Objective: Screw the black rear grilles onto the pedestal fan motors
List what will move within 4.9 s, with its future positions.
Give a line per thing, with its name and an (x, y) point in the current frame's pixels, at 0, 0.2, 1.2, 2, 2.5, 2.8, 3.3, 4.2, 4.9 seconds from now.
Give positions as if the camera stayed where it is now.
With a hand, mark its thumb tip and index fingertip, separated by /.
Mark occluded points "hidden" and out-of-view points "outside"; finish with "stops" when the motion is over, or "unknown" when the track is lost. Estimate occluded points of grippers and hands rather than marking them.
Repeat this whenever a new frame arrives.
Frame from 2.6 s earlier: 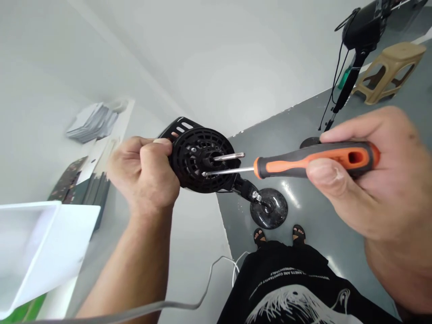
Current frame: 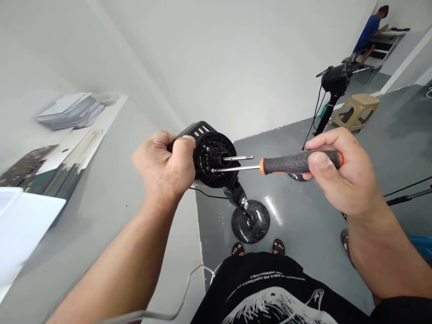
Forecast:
orange and black screwdriver: (287, 164) (290, 173) (287, 164) (289, 162) (289, 167) (288, 167) (289, 164) (291, 171) (289, 169)
small silver screw: (213, 170) (213, 170) (212, 171) (211, 172) (210, 170) (210, 170) (213, 171) (228, 171) (223, 171)
left hand: (188, 141)/(184, 150) (189, 141)/(185, 150) (188, 141)/(184, 151) (188, 141)/(184, 151) (187, 141)/(183, 150) (188, 141)/(184, 150) (186, 142)/(184, 152) (184, 144)/(179, 155) (183, 143)/(177, 156)
right hand: (301, 173)/(309, 152) (295, 182)/(310, 150) (299, 172)/(310, 145) (302, 169)/(311, 148) (297, 180)/(309, 145) (295, 177)/(308, 142) (296, 174)/(310, 140) (294, 184)/(309, 144) (295, 176)/(308, 151)

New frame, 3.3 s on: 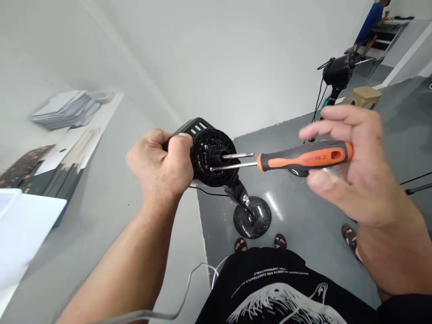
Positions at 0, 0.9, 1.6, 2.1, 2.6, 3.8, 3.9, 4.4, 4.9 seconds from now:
small silver screw: (211, 169) (227, 169) (222, 169) (226, 168) (225, 170) (221, 170) stops
left hand: (183, 139)/(181, 149) (181, 141)/(176, 153) stops
right hand: (298, 170)/(313, 134) (296, 180)/(312, 139) (297, 173)/(311, 145) (297, 179)/(315, 133) (297, 184)/(302, 138) (299, 162)/(312, 141) (295, 175)/(310, 138) (294, 171)/(303, 150) (299, 155)/(308, 148)

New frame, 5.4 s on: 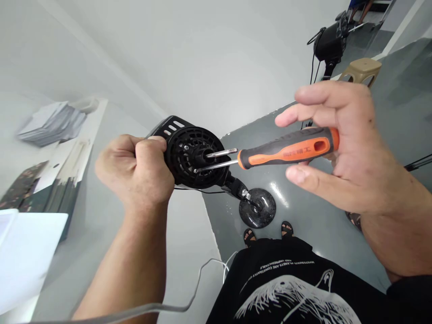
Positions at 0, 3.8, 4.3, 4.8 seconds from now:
orange and black screwdriver: (273, 152) (238, 229) (239, 219) (255, 216)
black rear grille: (194, 157) (182, 153) stops
small silver screw: (195, 170) (183, 167) stops
left hand: (159, 144)/(156, 159) (237, 209)/(222, 218) unknown
right hand: (283, 172)/(289, 123) (236, 227)/(233, 233) (235, 217)/(229, 220) (231, 223)/(241, 221)

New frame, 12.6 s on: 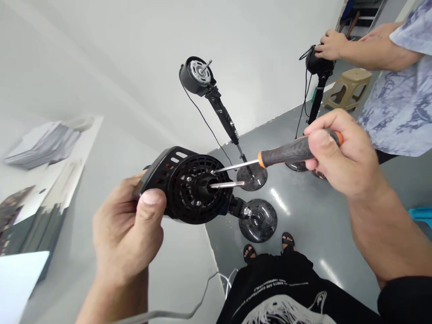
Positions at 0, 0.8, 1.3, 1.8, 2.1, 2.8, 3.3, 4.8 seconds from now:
orange and black screwdriver: (285, 154) (288, 162) (287, 158) (287, 160) (288, 158) (287, 159) (286, 156) (285, 160)
right hand: (309, 145)/(314, 143) (295, 173)/(302, 139) (302, 155)/(310, 137) (302, 157)/(310, 148) (306, 155)/(314, 144) (292, 175)/(307, 133) (305, 152)/(314, 141) (301, 156)/(308, 135)

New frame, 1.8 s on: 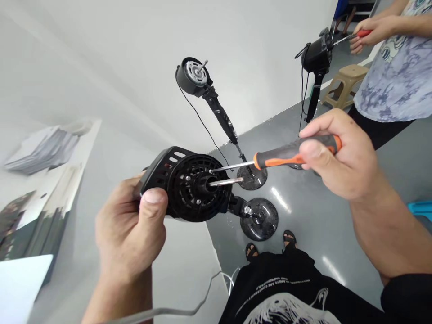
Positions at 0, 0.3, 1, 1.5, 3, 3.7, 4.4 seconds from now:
right hand: (298, 152)/(306, 144) (302, 150)/(309, 140) (289, 171)/(303, 129) (301, 147)/(309, 136) (296, 151)/(304, 131) (287, 173)/(298, 124) (287, 178)/(298, 132)

